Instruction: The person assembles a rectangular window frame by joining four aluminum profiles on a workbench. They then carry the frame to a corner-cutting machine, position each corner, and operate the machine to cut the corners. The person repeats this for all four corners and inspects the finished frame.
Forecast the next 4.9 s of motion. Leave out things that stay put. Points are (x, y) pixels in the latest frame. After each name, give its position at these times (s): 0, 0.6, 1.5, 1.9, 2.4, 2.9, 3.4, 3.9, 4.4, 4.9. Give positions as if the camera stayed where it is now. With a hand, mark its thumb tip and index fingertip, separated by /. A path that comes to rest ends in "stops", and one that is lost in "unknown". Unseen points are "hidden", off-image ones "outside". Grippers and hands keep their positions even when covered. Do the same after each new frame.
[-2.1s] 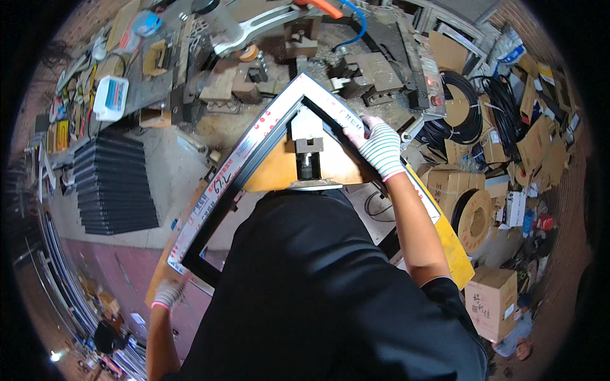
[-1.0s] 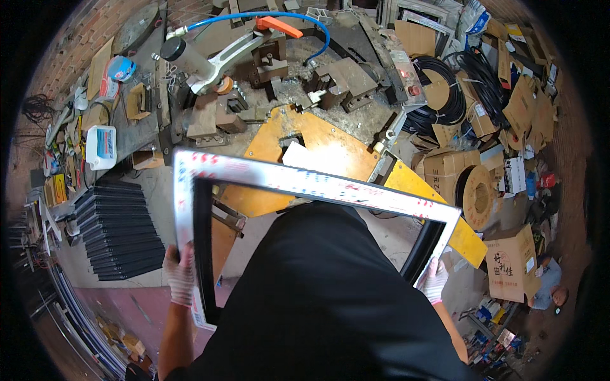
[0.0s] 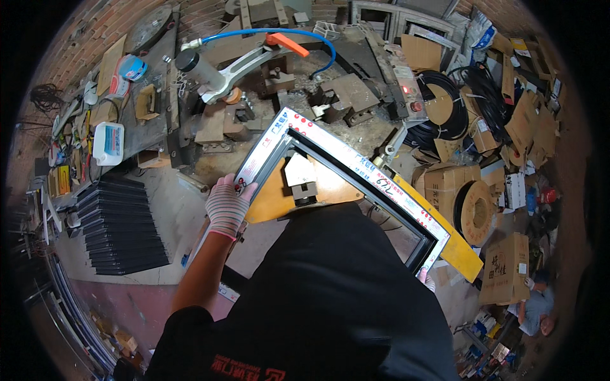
rectangular aluminum window frame: (307, 135) (337, 159) (289, 125) (291, 122) (293, 122) (288, 124) (286, 125) (287, 122) (298, 127) (294, 129)
swivel clamp arm with pneumatic cylinder: (213, 80) (213, 80) (213, 80) (213, 80) (213, 80) (213, 80) (213, 80) (213, 80) (278, 87) (285, 88)
left hand: (253, 187)/(234, 182) (226, 251)/(193, 221) (233, 254)/(199, 224) (264, 192)/(242, 170) (274, 165)/(254, 167) (272, 170)/(247, 168) (271, 169)/(246, 167) (224, 92)/(199, 78) (286, 111)/(275, 92) (262, 167)/(242, 146)
right hand: (424, 270)/(417, 272) (429, 255)/(422, 264) (437, 252)/(434, 266) (374, 185)/(380, 164) (334, 166)/(356, 149) (335, 167)/(352, 151) (333, 166)/(348, 150) (331, 162)/(347, 148) (333, 162)/(347, 149) (343, 171)/(354, 147)

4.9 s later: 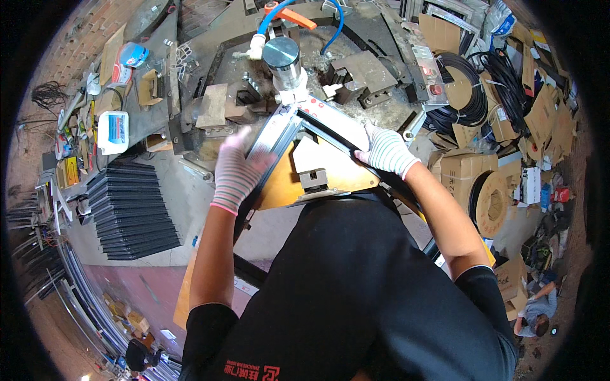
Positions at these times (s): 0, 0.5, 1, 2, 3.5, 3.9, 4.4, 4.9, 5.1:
left hand: (268, 152)/(247, 130) (271, 170)/(250, 161) (269, 166)/(249, 160) (263, 169)/(245, 161) (262, 165)/(244, 161) (261, 165)/(243, 161) (264, 161)/(245, 159) (267, 99)/(255, 82) (300, 75)/(271, 60)
right hand: (357, 156)/(369, 131) (359, 157)/(372, 133) (358, 157)/(371, 134) (356, 156)/(369, 139) (355, 155)/(357, 137) (354, 155)/(357, 139) (353, 152)/(358, 137) (353, 148)/(368, 137) (353, 148)/(369, 135)

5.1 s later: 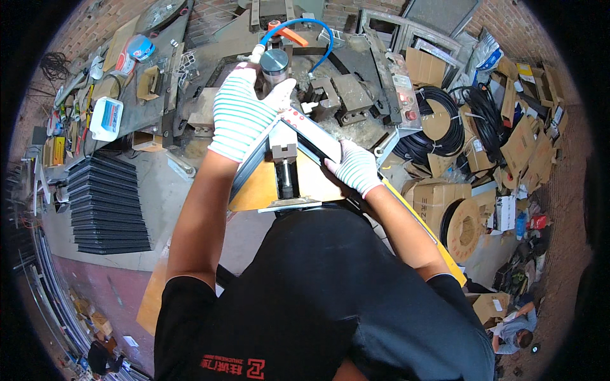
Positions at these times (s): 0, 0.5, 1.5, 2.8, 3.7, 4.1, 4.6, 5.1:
rectangular aluminum window frame: (290, 116) (281, 112) (283, 103) (285, 128) (323, 153) (292, 128) (282, 114) (282, 116)
swivel clamp arm with pneumatic cylinder: (275, 72) (219, 67) (228, 77) stops
left hand: (287, 85)/(265, 70) (213, 61)/(195, 61) (235, 306)/(239, 304) (231, 194)/(211, 191) (193, 254)/(167, 220) (197, 256)/(171, 223) (266, 152)/(247, 135) (279, 141)/(257, 137)
right hand: (327, 161)/(343, 152) (326, 161)/(342, 151) (341, 155)/(355, 157) (386, 266)/(374, 280) (384, 262)/(379, 280) (387, 262)/(382, 280) (316, 158)/(335, 149) (288, 137)/(311, 131)

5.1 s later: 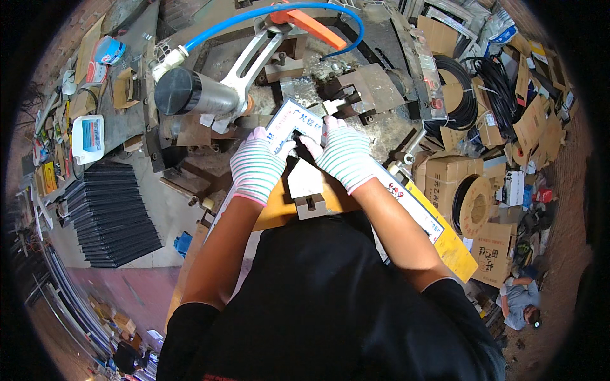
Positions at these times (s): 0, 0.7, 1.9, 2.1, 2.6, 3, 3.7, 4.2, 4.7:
rectangular aluminum window frame: (292, 114) (294, 115) (301, 120) (303, 122) (297, 123) (296, 125) (290, 124) (281, 120) (284, 118)
swivel clamp arm with pneumatic cylinder: (217, 97) (217, 97) (287, 95) (292, 96) (294, 103) stops
left hand: (291, 147)/(264, 142) (292, 145)/(266, 141) (296, 119)/(287, 84) (306, 116)/(291, 82) (263, 184)/(234, 165) (265, 185)/(239, 174) (253, 183)/(231, 179) stops
right hand: (302, 142)/(328, 130) (303, 139)/(330, 129) (326, 157)/(350, 145) (327, 155)/(351, 144) (347, 172)/(366, 147) (351, 172)/(367, 146) (345, 171)/(358, 151) (343, 165)/(350, 150) (346, 166)/(352, 148)

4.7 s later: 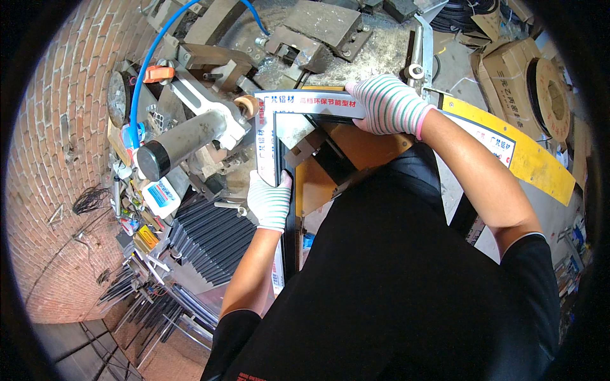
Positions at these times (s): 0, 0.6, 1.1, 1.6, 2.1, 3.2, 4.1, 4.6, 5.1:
rectangular aluminum window frame: (274, 105) (273, 104) (273, 104) (274, 104) (275, 104) (274, 102) (277, 95) (290, 199) (306, 198)
left hand: (285, 171)/(267, 176) (283, 171)/(265, 175) (284, 171)/(266, 175) (284, 170)/(267, 174) (284, 170)/(266, 175) (281, 164)/(260, 159) (176, 199)/(172, 197) (339, 295)/(348, 295) (334, 301)/(344, 299)
right hand: (359, 116)/(358, 92) (359, 114)/(358, 97) (359, 115)/(357, 96) (359, 117)/(357, 94) (358, 117)/(357, 94) (359, 118)/(361, 95) (360, 116)/(366, 85) (357, 92)/(365, 71) (434, 89)/(448, 95)

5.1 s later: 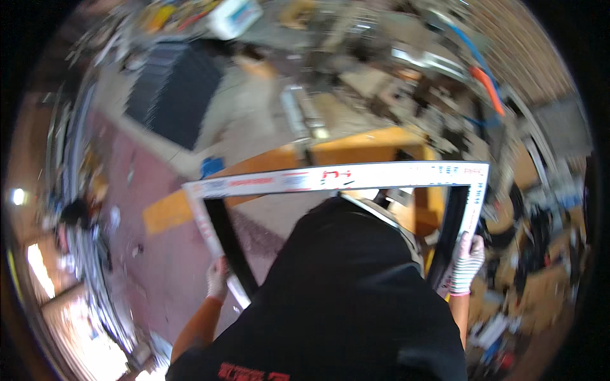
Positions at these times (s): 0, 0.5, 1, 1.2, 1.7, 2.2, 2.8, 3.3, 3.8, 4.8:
rectangular aluminum window frame: (338, 177) (387, 181) (409, 140) (404, 140) (420, 190) (423, 215) (420, 132) (418, 134) (416, 132) (420, 138)
swivel clamp arm with pneumatic cylinder: (419, 50) (419, 50) (419, 50) (419, 50) (419, 50) (419, 50) (419, 50) (419, 50) (419, 50) (460, 106)
left hand: (221, 255)/(227, 262) (257, 168)/(248, 164) (333, 168)/(314, 151) (334, 166)/(314, 148) (302, 183)/(302, 140) (265, 185)/(266, 135) (395, 147)/(385, 127) (405, 148)/(387, 131) (405, 148)/(386, 131) (459, 128)/(454, 105)
right hand: (464, 234)/(462, 243) (415, 331)/(402, 338) (400, 331)/(389, 332) (400, 328)/(389, 330) (406, 323)/(394, 327) (417, 318)/(408, 318) (431, 188)/(446, 188) (414, 162)/(430, 164) (413, 163)/(431, 160) (424, 196)/(444, 185)

